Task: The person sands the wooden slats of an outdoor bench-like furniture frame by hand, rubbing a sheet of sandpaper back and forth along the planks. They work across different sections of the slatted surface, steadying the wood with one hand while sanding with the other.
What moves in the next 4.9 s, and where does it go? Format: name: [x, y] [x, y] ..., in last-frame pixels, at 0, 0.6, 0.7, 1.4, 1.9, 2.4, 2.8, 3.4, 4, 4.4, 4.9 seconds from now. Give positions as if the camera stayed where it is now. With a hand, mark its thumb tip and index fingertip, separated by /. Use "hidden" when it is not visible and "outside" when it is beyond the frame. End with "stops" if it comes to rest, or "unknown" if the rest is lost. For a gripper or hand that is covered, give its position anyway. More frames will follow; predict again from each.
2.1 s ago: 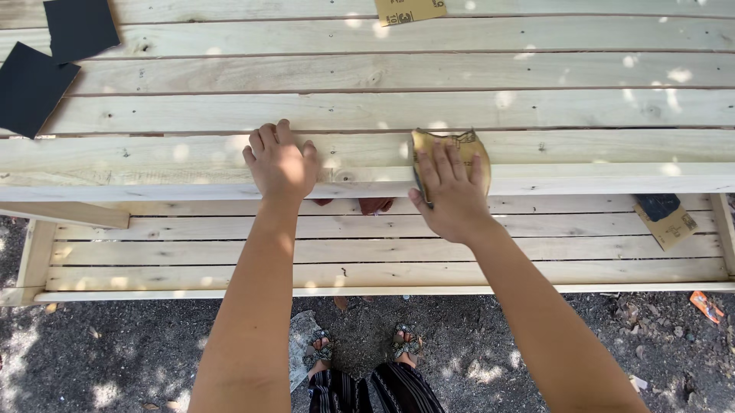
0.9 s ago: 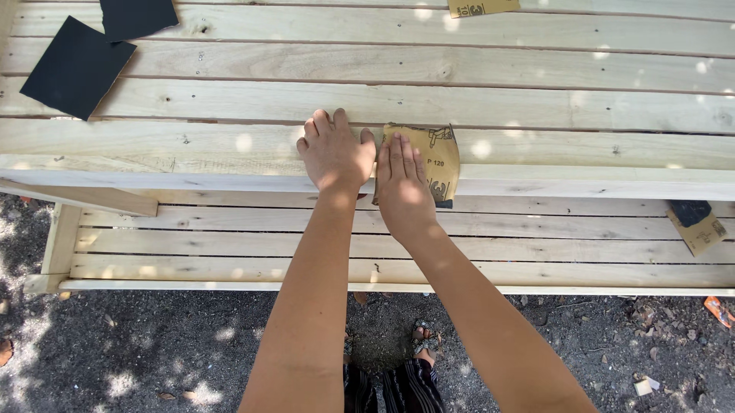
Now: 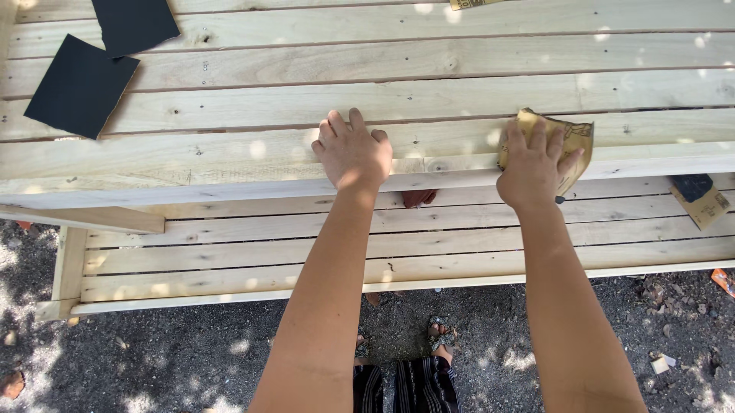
worn tan-backed sandpaper sheet: [549, 151] [559, 156] [452, 153] [462, 151] [435, 154] [431, 156] [535, 147] [552, 146] [535, 146] [562, 141] [446, 151]
right hand: [500, 169]/[499, 119] [512, 163]/[525, 114] [421, 170]/[423, 128] [442, 184]/[427, 139] [414, 175]/[416, 140] [406, 178]/[401, 137] [494, 156]/[490, 112] [506, 161]/[510, 107] [500, 158]/[500, 117] [530, 162]/[529, 113] [425, 175]/[415, 134]

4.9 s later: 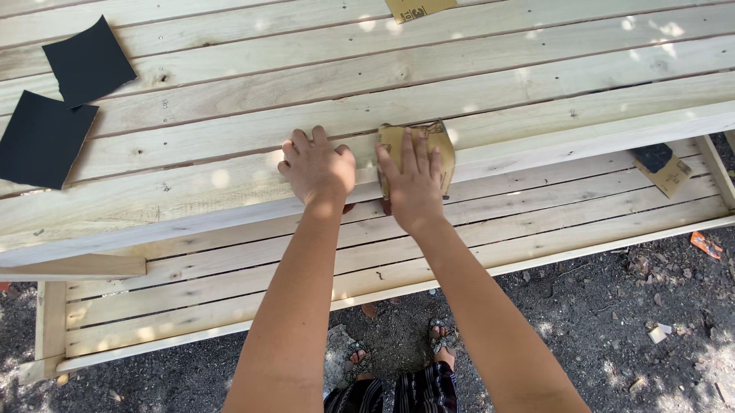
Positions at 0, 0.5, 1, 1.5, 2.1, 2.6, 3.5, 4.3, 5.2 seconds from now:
worn tan-backed sandpaper sheet: [416, 161] [431, 157] [593, 131] [570, 126] [534, 131] [502, 132] [386, 156] [503, 132] [523, 130]
left hand: [338, 152]/[318, 139] [320, 153]/[300, 138] [418, 147]/[396, 128] [425, 146]/[403, 121] [419, 147]/[401, 120] [363, 158]/[342, 129] [342, 154]/[326, 121] [354, 146]/[342, 116] [396, 162]/[388, 173]
right hand: [399, 186]/[384, 149] [404, 167]/[414, 134] [551, 151]/[575, 106] [545, 149]/[543, 110] [520, 155]/[498, 128] [488, 143]/[489, 139] [370, 176]/[381, 167] [497, 142]/[497, 139] [513, 137]/[517, 137]

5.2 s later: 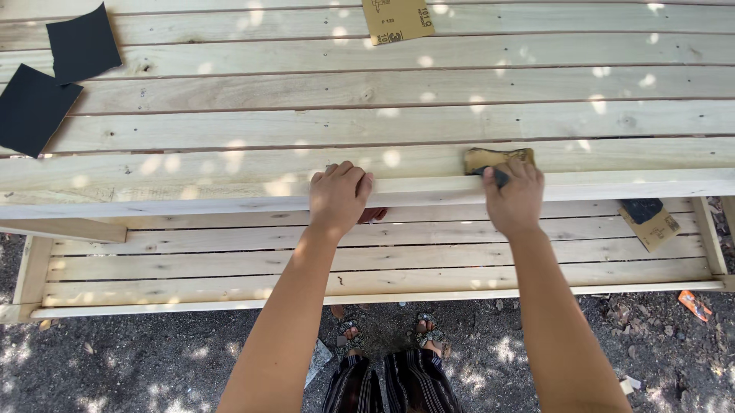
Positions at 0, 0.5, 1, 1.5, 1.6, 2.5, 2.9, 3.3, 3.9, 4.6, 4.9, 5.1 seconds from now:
worn tan-backed sandpaper sheet: [500, 164] [609, 160] [472, 122] [482, 156] [488, 157] [497, 161] [569, 155] [438, 158] [375, 156] [426, 155] [397, 156] [384, 157]
left hand: [368, 177]/[361, 186] [442, 172]/[433, 184] [433, 162]/[419, 128] [453, 180]/[450, 172] [438, 174]/[436, 166] [398, 161]/[393, 155] [398, 160]/[394, 153] [386, 154]/[381, 146] [326, 158]/[312, 134] [322, 156]/[308, 119] [329, 158]/[319, 120] [326, 155]/[314, 119]
right hand: [487, 169]/[494, 169] [601, 161]/[603, 165] [486, 148]/[475, 138] [469, 192]/[478, 184] [468, 187]/[486, 177] [488, 192]/[483, 176] [566, 184]/[556, 164] [435, 190]/[430, 175] [366, 184]/[368, 173] [423, 177]/[427, 168] [400, 186]/[392, 173] [395, 185]/[390, 174]

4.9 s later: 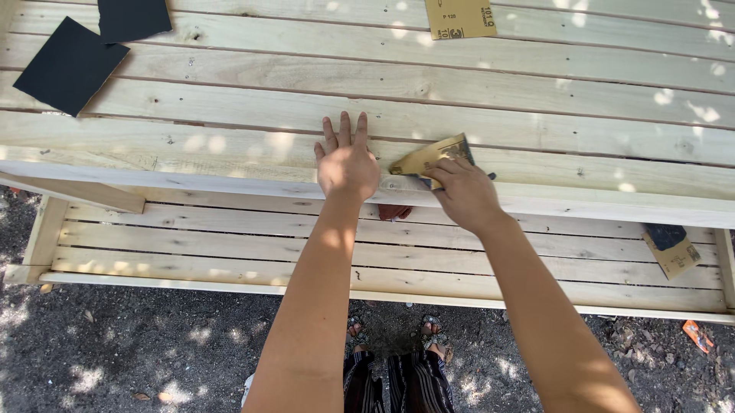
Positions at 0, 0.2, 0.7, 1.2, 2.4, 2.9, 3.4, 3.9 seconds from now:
worn tan-backed sandpaper sheet: [436, 158] [423, 158] [420, 158] [419, 160] [438, 162] [533, 168] [543, 168] [456, 160]
right hand: [436, 189]/[429, 175] [431, 188]/[426, 176] [397, 185]/[397, 172] [399, 185]/[406, 181] [421, 181]/[428, 181] [519, 165]/[531, 188] [528, 168]/[541, 177] [442, 177]/[453, 179]

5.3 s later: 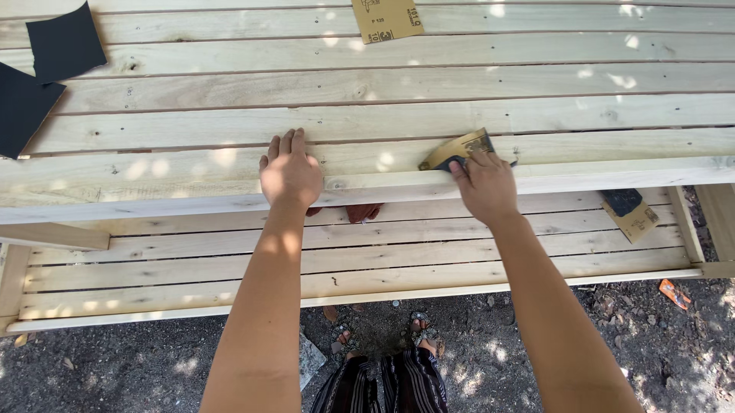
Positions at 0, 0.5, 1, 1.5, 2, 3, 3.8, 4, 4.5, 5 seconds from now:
worn tan-backed sandpaper sheet: [462, 153] [403, 155] [461, 151] [487, 147] [461, 147] [367, 165] [341, 151] [383, 143] [322, 142] [292, 145]
left hand: [307, 155]/[297, 128] [364, 170]/[356, 177] [406, 166]/[397, 171] [347, 165]/[342, 167] [310, 168]/[302, 160] [316, 157]/[312, 148] [293, 155]/[288, 146] [263, 158]/[243, 145] [261, 172]/[212, 184] [268, 172]/[221, 184]
right hand: [453, 164]/[466, 173] [387, 172]/[402, 178] [447, 168]/[457, 172] [479, 170]/[469, 160] [448, 163]/[449, 162] [360, 181]/[368, 172] [318, 181]/[307, 174] [375, 176]/[354, 181] [313, 175]/[285, 170] [278, 175]/[256, 176]

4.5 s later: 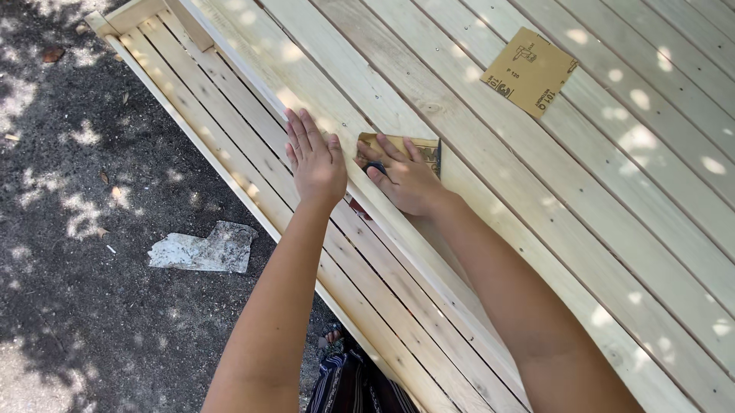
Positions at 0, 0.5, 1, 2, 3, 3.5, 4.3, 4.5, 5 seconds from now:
worn tan-backed sandpaper sheet: [400, 155] [380, 134] [411, 164] [453, 211] [412, 161] [431, 179] [396, 140] [393, 136] [447, 197]
left hand: [336, 128]/[297, 101] [341, 134]/[303, 108] [342, 132]/[305, 107] [371, 173]/[337, 148] [377, 179]/[341, 154] [379, 173]/[343, 148] [381, 176]/[347, 151] [379, 173]/[346, 147] [385, 179]/[351, 154]
right hand: [364, 170]/[355, 145] [345, 143]/[334, 128] [377, 173]/[361, 157] [424, 237]/[403, 212] [379, 190]/[361, 161] [406, 212]/[381, 183] [372, 176]/[344, 147] [368, 173]/[342, 144] [423, 228]/[398, 198]

